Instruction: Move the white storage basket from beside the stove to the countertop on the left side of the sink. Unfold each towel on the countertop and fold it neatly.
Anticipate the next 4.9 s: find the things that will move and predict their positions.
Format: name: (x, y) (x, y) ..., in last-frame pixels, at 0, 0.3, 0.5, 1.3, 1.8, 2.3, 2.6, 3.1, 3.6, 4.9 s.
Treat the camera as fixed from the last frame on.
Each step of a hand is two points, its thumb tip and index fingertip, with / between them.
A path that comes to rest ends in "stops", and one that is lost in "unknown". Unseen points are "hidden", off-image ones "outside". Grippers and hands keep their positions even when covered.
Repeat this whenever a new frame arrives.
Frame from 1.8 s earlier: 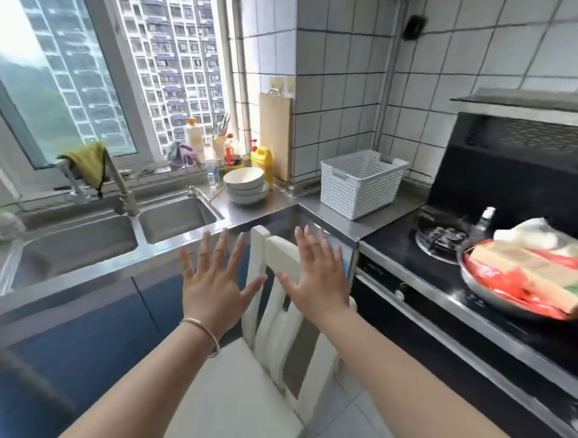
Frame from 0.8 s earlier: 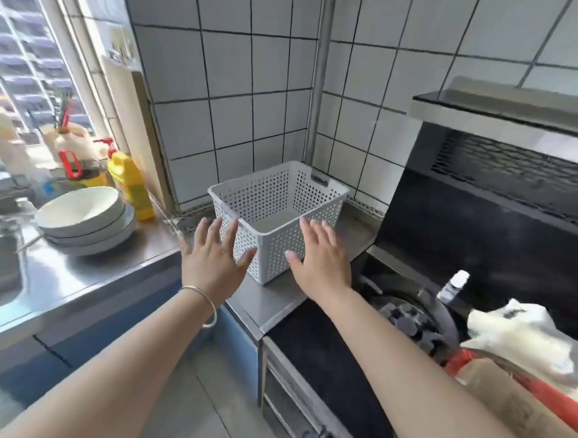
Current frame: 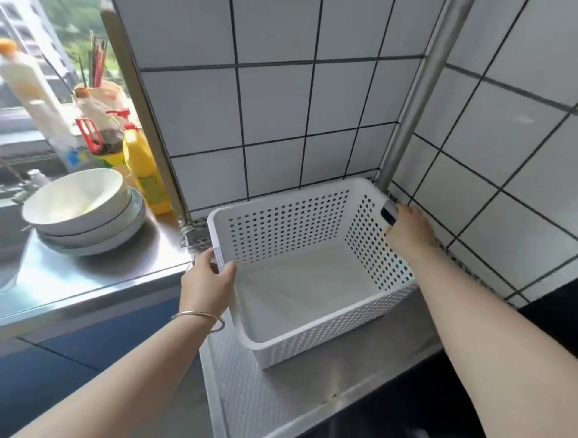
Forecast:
white perforated storage basket: (309, 271) (303, 268) (275, 256) hidden hidden hidden hidden hidden hidden hidden
left hand: (230, 260)/(228, 250) (210, 257)/(219, 252) (146, 243)/(162, 243) unknown
right hand: (391, 227)/(399, 209) (384, 220)/(394, 226) (356, 202)/(363, 217) unknown

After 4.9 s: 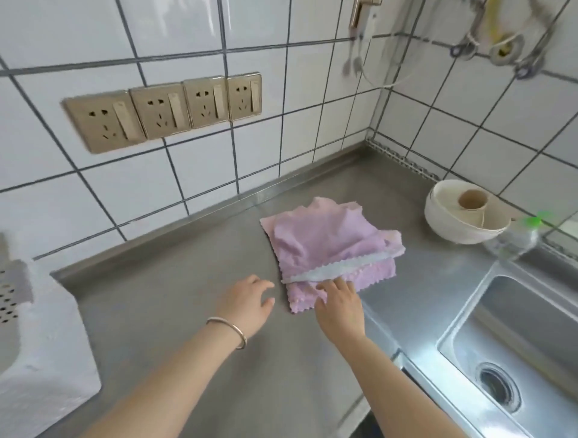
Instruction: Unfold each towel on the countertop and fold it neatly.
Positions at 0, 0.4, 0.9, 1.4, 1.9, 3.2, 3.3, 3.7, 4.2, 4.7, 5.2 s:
gray and lilac towel: (332, 244) (331, 242) (266, 246) (194, 334) (211, 371) (222, 403) (223, 402) (216, 399) (214, 401) (214, 422) outside
left hand: (272, 293)/(274, 279) (301, 286)/(304, 278) (198, 244)/(196, 239) outside/(88, 424) outside outside outside outside outside/(238, 401) (219, 415)/(229, 405) outside
right hand: (324, 297)/(320, 282) (338, 289)/(341, 278) (332, 213)/(321, 211) (293, 305)/(271, 305) (295, 370)/(274, 389) (268, 364)/(275, 373) (269, 363)/(281, 374) (265, 362)/(273, 344) (291, 395)/(297, 360) (261, 421)/(258, 418) outside

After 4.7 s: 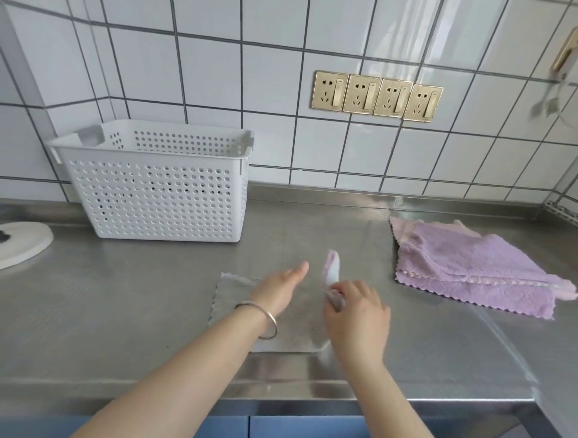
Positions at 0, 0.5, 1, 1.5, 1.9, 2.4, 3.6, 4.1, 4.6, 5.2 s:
gray and lilac towel: (284, 316) (248, 302) (252, 310) (247, 313) (236, 296) (160, 265) hidden hidden (148, 270) (148, 270)
gray and lilac towel: (470, 257) (470, 257) (470, 257) (470, 257) (470, 257) (470, 257) (470, 259) (461, 246) (369, 238) (292, 196)
left hand: (308, 265)/(313, 279) (226, 282)/(222, 261) (228, 300)/(219, 269) (227, 301)/(218, 270) (236, 325)/(233, 293) (141, 283)/(151, 263) (434, 286)/(424, 279) (449, 223)/(443, 231) (357, 155)/(352, 163) (210, 148)/(225, 149)
right hand: (333, 303)/(333, 298) (284, 340)/(262, 302) (289, 334)/(268, 301) (244, 355)/(257, 303) (231, 336)/(235, 306) (138, 300)/(157, 268) (439, 290)/(437, 286) (460, 260)/(466, 256) (437, 210)/(476, 219) (389, 177)/(394, 178)

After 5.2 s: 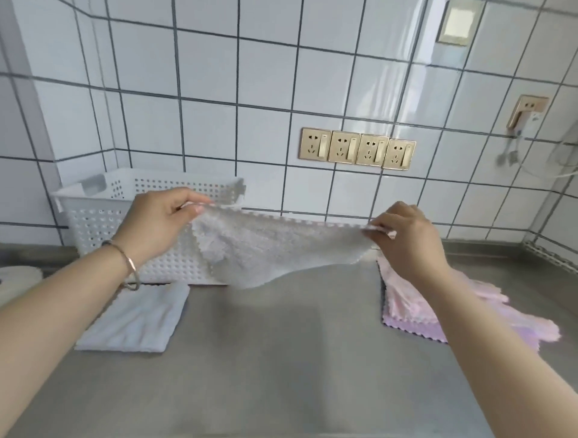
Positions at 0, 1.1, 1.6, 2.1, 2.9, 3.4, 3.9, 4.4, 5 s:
gray and lilac towel: (280, 244) (277, 372) (279, 362) (281, 362) (264, 362) (232, 353) (231, 356) (225, 361) (268, 301)
left hand: (204, 205)/(217, 207) (211, 325)/(213, 337) (221, 316)/(218, 325) (302, 387)/(307, 341) (304, 307)/(304, 333) (217, 318)/(219, 326) (214, 320)/(214, 325) (213, 342)/(205, 326) (270, 322)/(261, 296)
right hand: (367, 229)/(371, 230) (347, 347)/(356, 356) (342, 342)/(346, 340) (350, 381)/(374, 359) (308, 356)/(296, 333) (258, 399)/(246, 357) (268, 381)/(243, 344) (226, 408)/(236, 353) (267, 330)/(274, 306)

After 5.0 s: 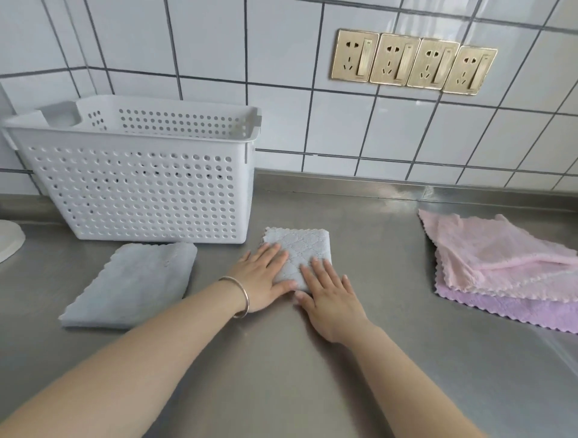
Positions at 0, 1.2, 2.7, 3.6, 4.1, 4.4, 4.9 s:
gray and lilac towel: (298, 255) (307, 212) stops
mint green and pink towel: (501, 248) (505, 243) (344, 168) (333, 386) (330, 328) (329, 333) (329, 336)
left hand: (301, 279)/(287, 247) (467, 275)/(463, 262) (249, 84)/(258, 81) (223, 372)/(213, 393) (250, 275)/(241, 276) (256, 283)/(241, 277) (342, 356)/(329, 296)
right hand: (297, 287)/(303, 260) (490, 292)/(484, 285) (485, 130)/(487, 128) (448, 395)/(457, 396) (410, 306)/(405, 310) (404, 309)/(417, 293) (406, 360)/(430, 337)

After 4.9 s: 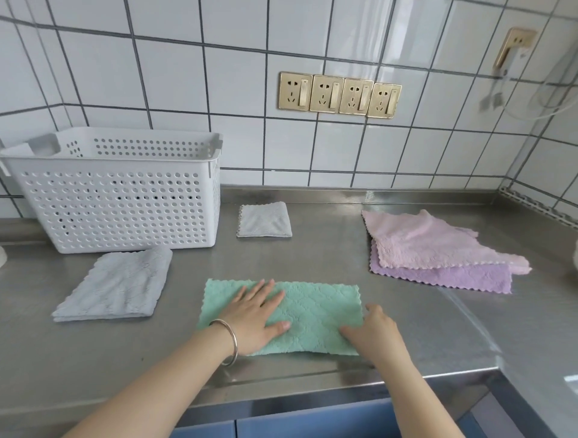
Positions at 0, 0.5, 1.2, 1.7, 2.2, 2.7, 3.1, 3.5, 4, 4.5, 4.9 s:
mint green and pink towel: (284, 316) (281, 317) (261, 311) (259, 305) (240, 311) (238, 319) (242, 316) (243, 316) (198, 273) (124, 278) (115, 285)
left hand: (291, 324)/(285, 286) (309, 310)/(309, 286) (270, 286)/(268, 285) (254, 269)/(249, 278) (218, 283)/(213, 291) (208, 295)/(200, 280) (244, 323)/(229, 291) (216, 312)/(192, 311) (163, 263)/(153, 264) (77, 277)/(88, 261) (70, 282)/(87, 268)
right hand: (344, 327)/(365, 309) (356, 322)/(358, 308) (296, 332)/(287, 298) (294, 329)/(271, 307) (279, 358)/(259, 317) (274, 340)/(253, 306) (247, 331)/(245, 296) (278, 311)/(286, 287) (235, 276)/(243, 255) (160, 279)/(151, 253) (139, 282)/(143, 259)

